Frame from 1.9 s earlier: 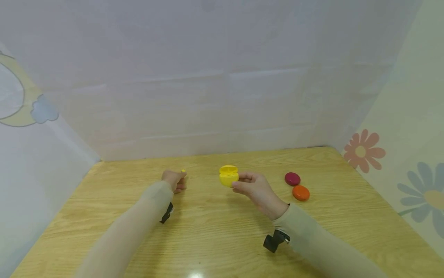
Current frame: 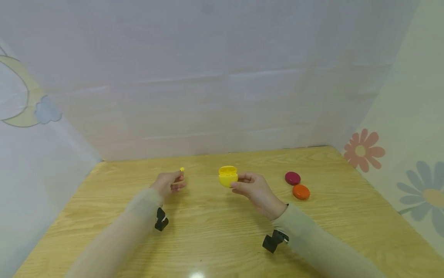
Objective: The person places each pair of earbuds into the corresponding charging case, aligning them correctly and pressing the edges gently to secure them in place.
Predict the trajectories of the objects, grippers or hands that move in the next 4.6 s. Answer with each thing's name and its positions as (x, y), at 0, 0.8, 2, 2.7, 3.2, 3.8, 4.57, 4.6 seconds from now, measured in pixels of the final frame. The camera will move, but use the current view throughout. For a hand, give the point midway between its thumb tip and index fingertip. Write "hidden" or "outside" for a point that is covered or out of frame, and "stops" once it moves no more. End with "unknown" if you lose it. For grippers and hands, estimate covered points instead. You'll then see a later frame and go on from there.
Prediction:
yellow earbud: (182, 170) (186, 171) (199, 176) (209, 175) (216, 174) (221, 173) (225, 174) (224, 175)
left hand: (186, 174) (190, 177) (204, 182) (214, 183) (221, 180) (226, 179) stops
right hand: (237, 182) (237, 182) (233, 185) (231, 186) stops

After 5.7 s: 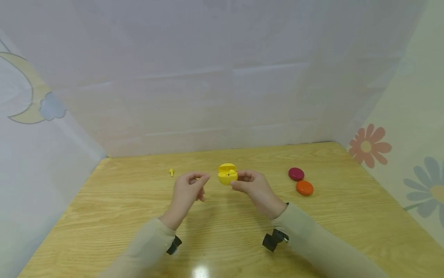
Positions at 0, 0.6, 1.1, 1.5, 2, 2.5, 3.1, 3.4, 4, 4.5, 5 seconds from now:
left hand: (214, 177) (196, 178) (184, 180) (180, 180) (177, 179) (176, 179) (176, 178) (175, 177) (177, 177) (177, 176) (173, 173)

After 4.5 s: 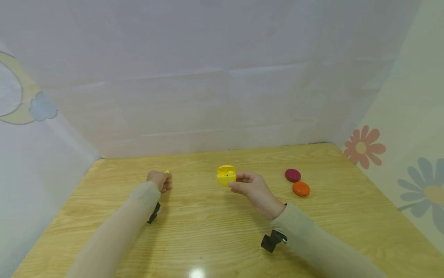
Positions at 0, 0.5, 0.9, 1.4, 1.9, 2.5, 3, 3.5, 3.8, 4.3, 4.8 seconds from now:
yellow earbud: (167, 171) (163, 169) (166, 169) (169, 171) (178, 174) (186, 175) (193, 176) (200, 177) (202, 176) (207, 172) (214, 172)
left hand: (174, 177) (170, 174) (172, 174) (176, 177) (185, 179) (194, 182) (202, 183) (210, 185) (211, 184) (216, 180) (222, 179)

